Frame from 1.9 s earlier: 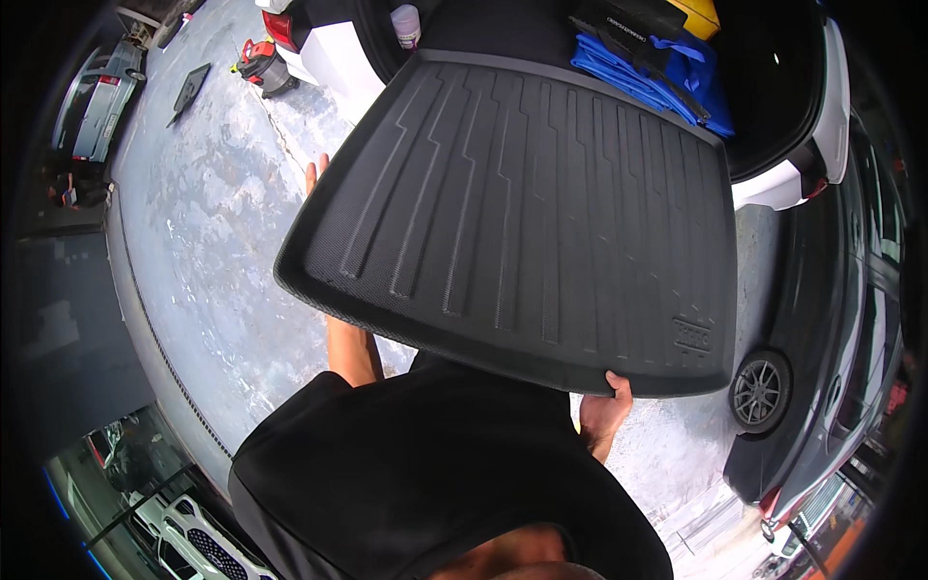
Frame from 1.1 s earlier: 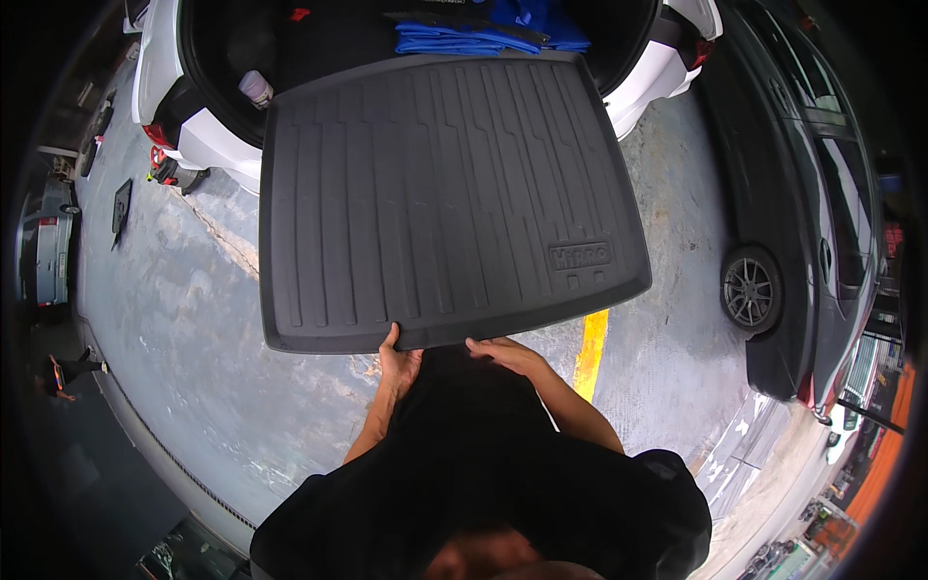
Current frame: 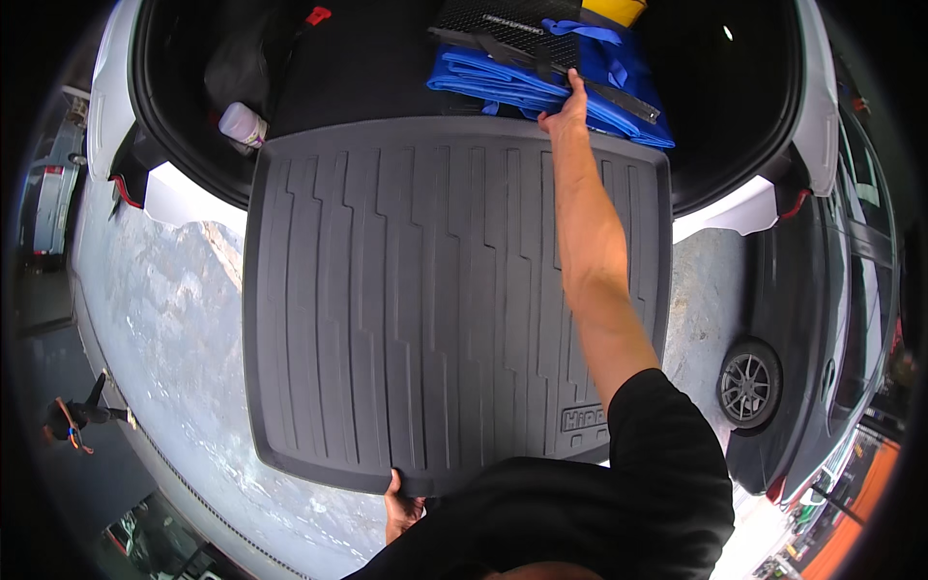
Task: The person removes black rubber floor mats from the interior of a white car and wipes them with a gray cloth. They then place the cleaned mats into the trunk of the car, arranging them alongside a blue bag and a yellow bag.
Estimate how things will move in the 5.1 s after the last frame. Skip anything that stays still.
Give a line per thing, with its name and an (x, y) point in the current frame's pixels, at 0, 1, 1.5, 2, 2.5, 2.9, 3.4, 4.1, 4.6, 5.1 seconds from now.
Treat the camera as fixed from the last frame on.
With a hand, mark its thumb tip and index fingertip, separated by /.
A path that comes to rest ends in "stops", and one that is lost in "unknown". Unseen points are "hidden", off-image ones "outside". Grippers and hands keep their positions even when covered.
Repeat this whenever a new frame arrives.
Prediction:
black rubber trunk mat: (452, 297) (448, 289) (454, 283) (455, 248) (461, 195) (471, 170) (464, 162) (460, 159) (458, 135) (500, 130)
folded blue bags: (551, 87) (552, 77) (587, 69) (541, 214) (411, 13) stops
black Marketplace bag: (510, 32) (514, 15) (489, 30) (414, 232) (335, 88) stops
yellow tote bag: (615, 10) (615, 10) (615, 10) (615, 10) (615, 10) (615, 10) outside (546, 29) outside outside
left hand: (391, 471)/(410, 464) (398, 464)/(420, 459) (401, 449)/(422, 444) (401, 402)/(426, 397) (403, 351)/(429, 346) (394, 357)/(417, 352) (400, 362)/(427, 358) (398, 337)/(423, 336) (380, 299)/(396, 287) (265, 271)/(268, 271)
right hand: (569, 68)/(561, 82) (587, 63)/(577, 87) (570, 48)/(578, 52) (519, 291)/(509, 285) (550, 216)/(538, 215) outside/(547, 8) outside (598, 173)/(579, 172) (646, 305)/(641, 324) (616, 307)/(649, 303)

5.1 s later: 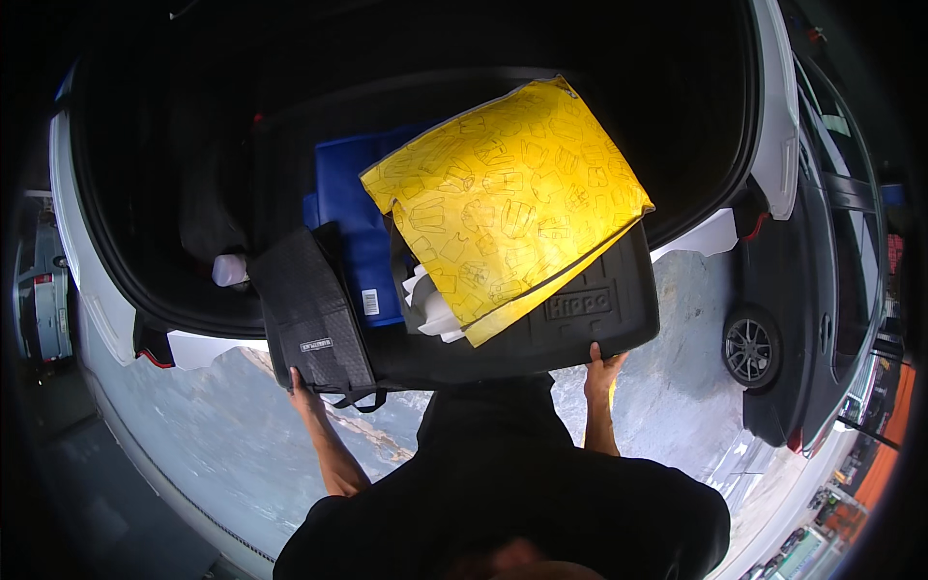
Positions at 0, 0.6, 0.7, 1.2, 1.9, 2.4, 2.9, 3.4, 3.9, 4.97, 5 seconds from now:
black rubber trunk mat: (457, 232) (430, 182) (418, 165) (419, 143) (433, 174) (431, 159) (436, 153) stops
folded blue bags: (360, 210) (360, 210) (360, 210) (360, 210) (360, 210) (360, 210) (360, 210) (360, 210) (360, 210) (424, 81) (424, 75)
yellow tote bag: (508, 206) (508, 206) (508, 206) (508, 206) (508, 206) (508, 206) (532, 101) (689, 114) (668, 90) stops
left hand: (290, 373)/(291, 368) (295, 327)/(294, 333) (287, 303)/(284, 312) (281, 264)/(277, 284) (283, 290)/(283, 302) (286, 298)/(270, 324) (440, 213)/(427, 207) (665, 124)/(634, 51) (628, 123)/(598, 92) (335, 150)/(370, 152) (333, 151)/(367, 150)
right hand: (592, 345)/(622, 333) (608, 252)/(627, 244) (599, 230)/(617, 224) (586, 197)/(604, 191) (585, 230)/(595, 229) (563, 217)/(600, 176) (576, 170)/(580, 164) (692, 202)/(713, 183) (634, 176)/(657, 160) (486, 81)/(488, 79) (489, 76)/(492, 73)

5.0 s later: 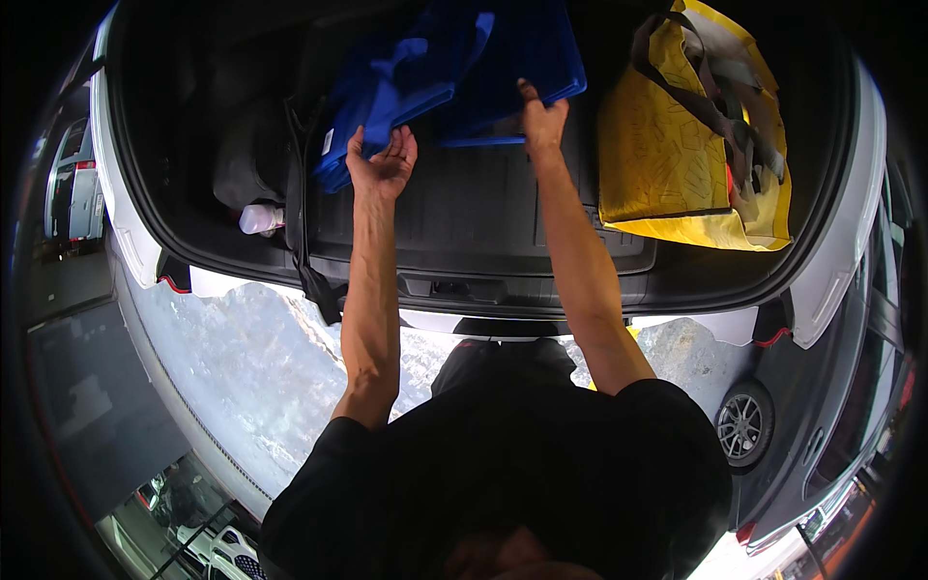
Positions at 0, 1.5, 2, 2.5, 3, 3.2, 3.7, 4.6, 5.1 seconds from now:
folded blue bags: (442, 80) (556, 118) (537, 132) (509, 138) (487, 146) (486, 137) (489, 150) (491, 142) (477, 138)
black Marketplace bag: (300, 196) (300, 196) (300, 196) (300, 196) (300, 196) (300, 196) (308, 195) (324, 178) hidden
left hand: (363, 128)/(396, 131) (467, 165)/(447, 168) (451, 191)/(432, 181) (423, 198)/(427, 184) (437, 180)/(409, 161) (442, 168)/(410, 158) (395, 210)/(350, 203) (398, 200)/(386, 201) (458, 222)/(457, 210)
right hand: (523, 84)/(531, 81) (614, 186)/(613, 171) (613, 198)/(597, 186) (616, 184)/(575, 161) (558, 207)/(545, 204) (539, 196)/(543, 190) (546, 219)/(546, 205) (563, 231)/(555, 209) (497, 214)/(494, 200)

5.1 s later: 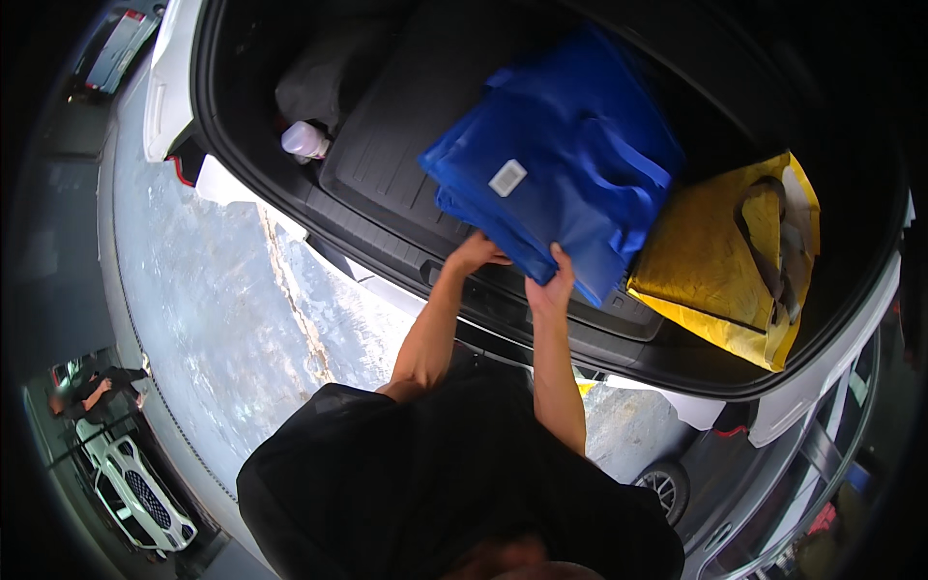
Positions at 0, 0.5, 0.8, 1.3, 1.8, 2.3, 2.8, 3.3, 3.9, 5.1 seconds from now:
folded blue bags: (558, 167) (569, 152) (583, 145) (616, 112) (622, 115) (660, 130) (672, 132) (681, 128) stops
yellow tote bag: (729, 258) (729, 258) (729, 258) (729, 258) (729, 258) (727, 289) (733, 257) (730, 258) (723, 263) (744, 260)
left hand: (503, 235)/(503, 221) (458, 150)/(439, 151) (486, 156)/(471, 156) (541, 88)/(512, 90) (570, 91)/(542, 88) (617, 100)/(600, 91) (598, 81)/(598, 83) (596, 88)/(594, 83) (598, 98)/(587, 94) (617, 279)/(610, 246)
right hand: (556, 247)/(555, 232) (547, 230)/(555, 223) (583, 214)/(581, 209) (623, 148)/(616, 151) (649, 313)/(682, 352) (666, 344)/(687, 353) (657, 295)/(686, 308) (636, 289)/(664, 290) (617, 282)/(653, 293) (709, 290)/(742, 326)

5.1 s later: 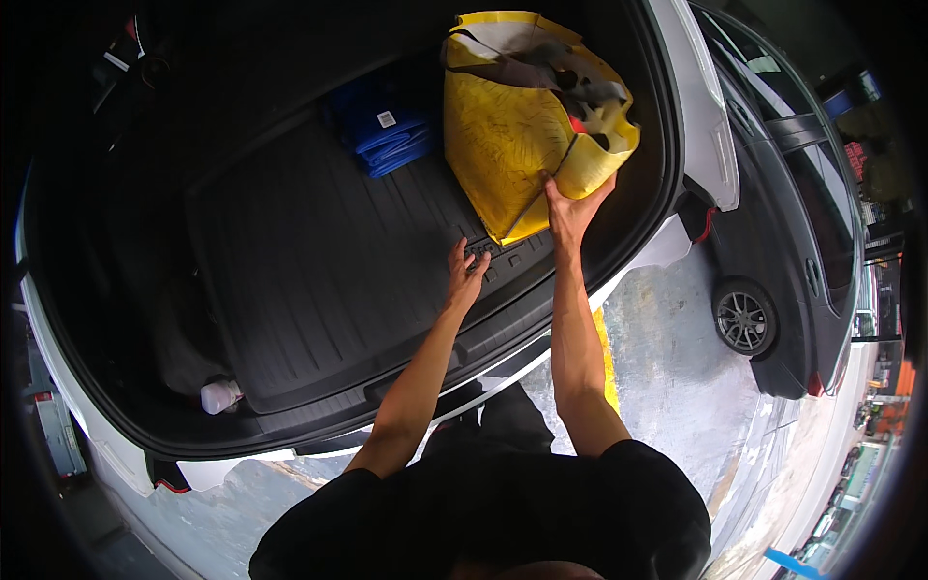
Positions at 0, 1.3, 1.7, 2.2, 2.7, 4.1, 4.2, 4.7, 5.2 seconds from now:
yellow tote bag: (534, 123) (480, 197) (478, 191) stops
left hand: (488, 252)/(463, 236) (417, 193)/(369, 183) (456, 228)/(397, 216) (475, 265)/(426, 230) (425, 413)/(418, 402) (467, 526)/(453, 524) (473, 538)/(462, 537) (494, 566)/(491, 565) (533, 553)/(529, 552)
right hand: (541, 176)/(601, 160) (537, 226)/(551, 219) (511, 215)/(546, 200) (466, 246)/(481, 213) (485, 375)/(479, 368) unknown

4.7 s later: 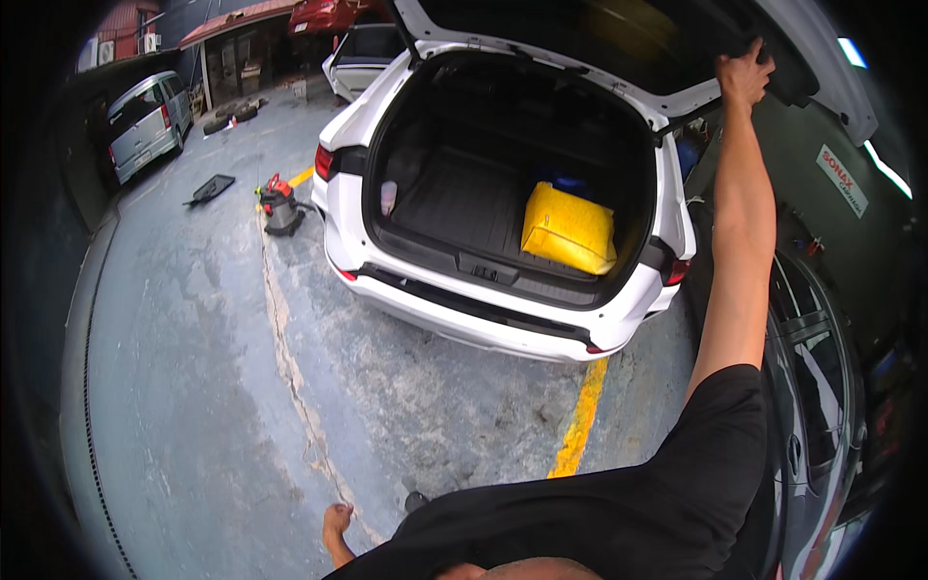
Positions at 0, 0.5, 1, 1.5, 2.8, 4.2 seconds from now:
white car tailgate: (638, 41) (647, 37) outside outside outside hidden
left hand: (350, 507)/(344, 510) (400, 524)/(394, 526) (364, 565)/(363, 567) (261, 559)/(260, 559) (139, 415)/(146, 421) (139, 217)/(140, 222)
right hand: (719, 50)/(753, 39) (721, 50)/(733, 36) (540, 259)/(542, 246) (419, 511)/(418, 511) (220, 340)/(223, 344) (203, 231)/(209, 237)

